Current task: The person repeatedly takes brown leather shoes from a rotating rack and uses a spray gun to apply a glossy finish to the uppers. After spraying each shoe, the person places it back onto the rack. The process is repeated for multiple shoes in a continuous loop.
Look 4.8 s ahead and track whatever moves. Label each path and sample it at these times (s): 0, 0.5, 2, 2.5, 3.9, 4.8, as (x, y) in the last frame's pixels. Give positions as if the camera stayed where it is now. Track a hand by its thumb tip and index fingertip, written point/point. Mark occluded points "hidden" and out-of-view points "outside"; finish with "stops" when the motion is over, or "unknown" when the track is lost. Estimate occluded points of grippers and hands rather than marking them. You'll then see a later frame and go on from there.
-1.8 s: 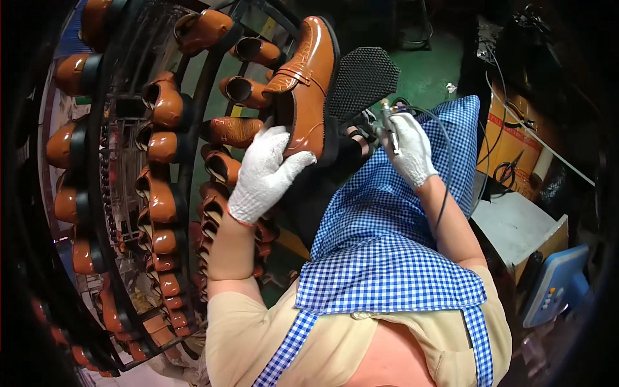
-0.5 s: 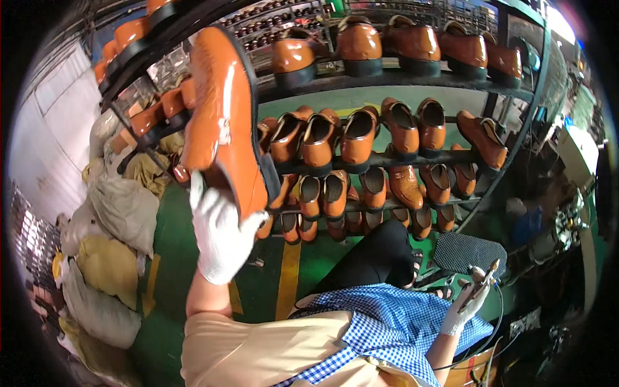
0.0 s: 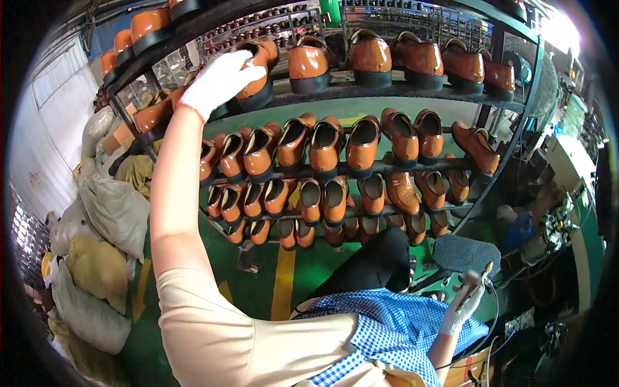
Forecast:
brown leather shoe: (253, 73) (257, 78) (358, 244) (421, 281) (424, 242) (423, 242)
metal spray gun: (474, 287) (472, 285) (474, 293) (464, 294) (470, 292) (471, 301)
left hand: (260, 73)/(250, 65) (209, 78)/(198, 72) (316, 245)/(327, 224) (421, 279)/(430, 272) (434, 247)/(433, 240) (432, 250)/(432, 242)
right hand: (467, 284)/(473, 274) (465, 284)/(469, 277) (469, 292)/(473, 275) (452, 285)/(460, 273) (448, 281)/(464, 265) (451, 297)/(474, 278)

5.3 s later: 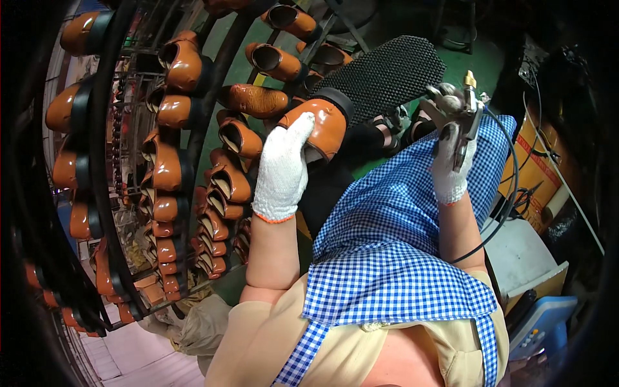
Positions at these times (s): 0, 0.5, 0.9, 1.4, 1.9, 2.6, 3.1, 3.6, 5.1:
brown leather shoe: (314, 126) (338, 109) (347, 112) (343, 117) (348, 117) (249, 204) (128, 284) (105, 223) (105, 219)
metal spray gun: (466, 121) (407, 127) (449, 156) (437, 144) (440, 148) (454, 122) (444, 94) (460, 99) (429, 87)
left hand: (306, 127)/(310, 111) (337, 78)/(350, 90) (361, 86)/(365, 98) (357, 98)/(360, 101) (362, 91)/(367, 100) (217, 240)/(211, 218) (133, 309)/(123, 302) (91, 239)/(88, 231) (105, 243)/(90, 225)
right hand: (445, 120)/(453, 98) (399, 133)/(404, 128) (435, 162)/(429, 148) (421, 150)/(413, 135) (421, 151)/(414, 135) (436, 120)/(430, 106) (431, 99)/(425, 81) (443, 106)/(441, 87) (413, 93)/(412, 79)

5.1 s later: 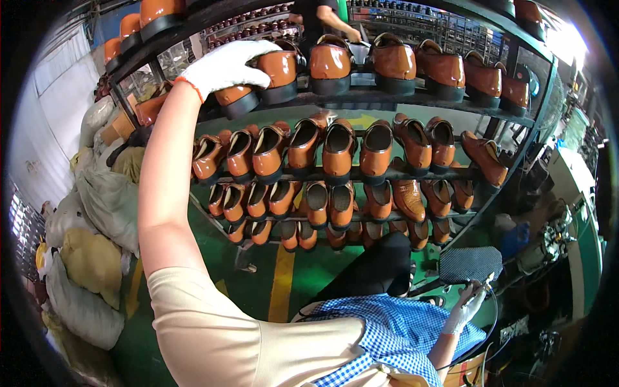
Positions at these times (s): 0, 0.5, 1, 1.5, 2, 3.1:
left hand: (263, 79)/(278, 52) (262, 87)/(275, 49) (270, 80)/(276, 50) (243, 49)/(258, 39) (253, 70)/(256, 49) (243, 54)/(238, 39)

